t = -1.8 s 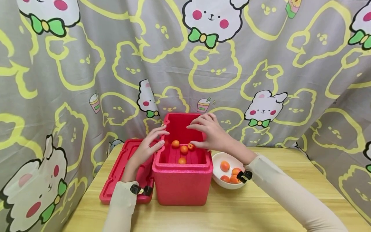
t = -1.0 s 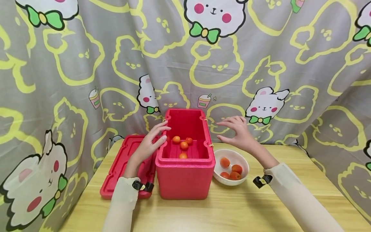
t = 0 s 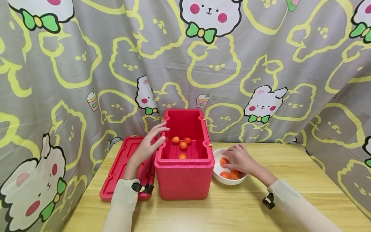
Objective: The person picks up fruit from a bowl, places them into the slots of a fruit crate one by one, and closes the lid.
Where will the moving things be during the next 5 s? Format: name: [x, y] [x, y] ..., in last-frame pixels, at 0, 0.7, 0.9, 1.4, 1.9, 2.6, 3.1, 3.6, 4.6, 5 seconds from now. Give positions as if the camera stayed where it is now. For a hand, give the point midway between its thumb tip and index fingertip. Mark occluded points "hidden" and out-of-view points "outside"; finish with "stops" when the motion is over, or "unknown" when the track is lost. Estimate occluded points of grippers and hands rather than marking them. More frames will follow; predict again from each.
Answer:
small orange fruit: [224, 162] [224, 162] [224, 162] [224, 161] [223, 156] [222, 122] [209, 112] [192, 117] hidden hidden
right hand: [224, 162] [223, 164] [223, 164] [223, 164] [223, 158] [223, 123] [210, 114] [193, 118] [191, 129] [205, 129]

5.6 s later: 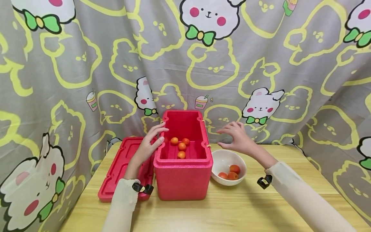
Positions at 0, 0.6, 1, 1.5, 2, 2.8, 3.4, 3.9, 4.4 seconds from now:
small orange fruit: [223, 176] [223, 176] [222, 173] [219, 166] [220, 154] [222, 123] [204, 120] [191, 128] [185, 136]
right hand: [218, 140] [221, 165] [222, 174] [219, 168] [220, 157] [224, 125] [205, 121] [191, 130] [185, 135]

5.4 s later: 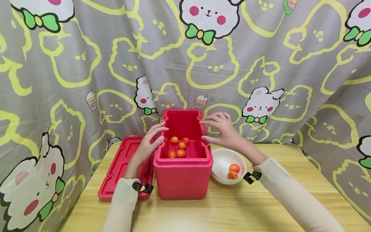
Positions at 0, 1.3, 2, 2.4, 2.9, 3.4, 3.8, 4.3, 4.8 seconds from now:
small orange fruit: [234, 168] [234, 167] [229, 160] [224, 143] [215, 123] [198, 126] [189, 134] [173, 157] [173, 157]
right hand: [202, 132] [232, 167] [227, 163] [222, 144] [215, 123] [196, 127] [188, 132] [196, 132] [215, 136]

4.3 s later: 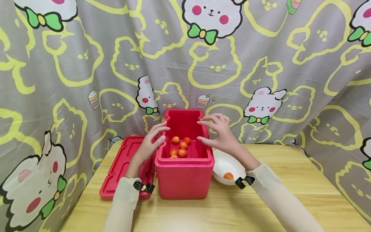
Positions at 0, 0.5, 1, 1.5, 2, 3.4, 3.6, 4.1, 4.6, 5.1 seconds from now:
small orange fruit: [229, 176] [229, 176] [229, 176] [229, 176] [229, 169] [224, 148] [225, 143] [224, 127] [211, 122] [194, 127]
right hand: [198, 132] [216, 137] [223, 153] [226, 170] [227, 171] [223, 150] [223, 144] [222, 128] [210, 123] [193, 128]

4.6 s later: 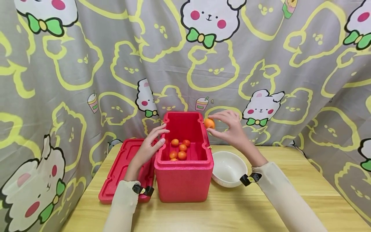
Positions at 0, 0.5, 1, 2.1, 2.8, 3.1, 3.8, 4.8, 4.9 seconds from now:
small orange fruit: [209, 124] [194, 129] [188, 133] hidden hidden hidden hidden hidden hidden
left hand: [167, 138] [167, 138] [167, 137] [170, 135] [138, 133] [122, 143] [118, 169] [112, 175] [111, 175]
right hand: [209, 125] [192, 131] [186, 135] [185, 136] [156, 135] [131, 155] [136, 176] [143, 179] [142, 178]

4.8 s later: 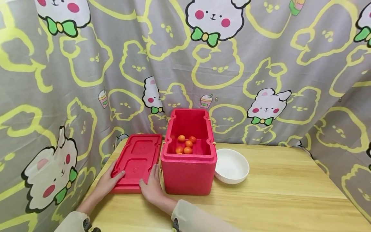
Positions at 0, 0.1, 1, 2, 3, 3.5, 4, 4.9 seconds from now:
red crate lid: [137, 162] [137, 161] [131, 145] [164, 94] [193, 93] [195, 90] [199, 86] [200, 104]
left hand: [119, 167] [118, 167] [108, 152] [134, 107] [165, 106] [166, 100] [168, 95] [167, 97]
right hand: [147, 172] [146, 171] [141, 156] [186, 115] [219, 113] [221, 105] [228, 97] [233, 96]

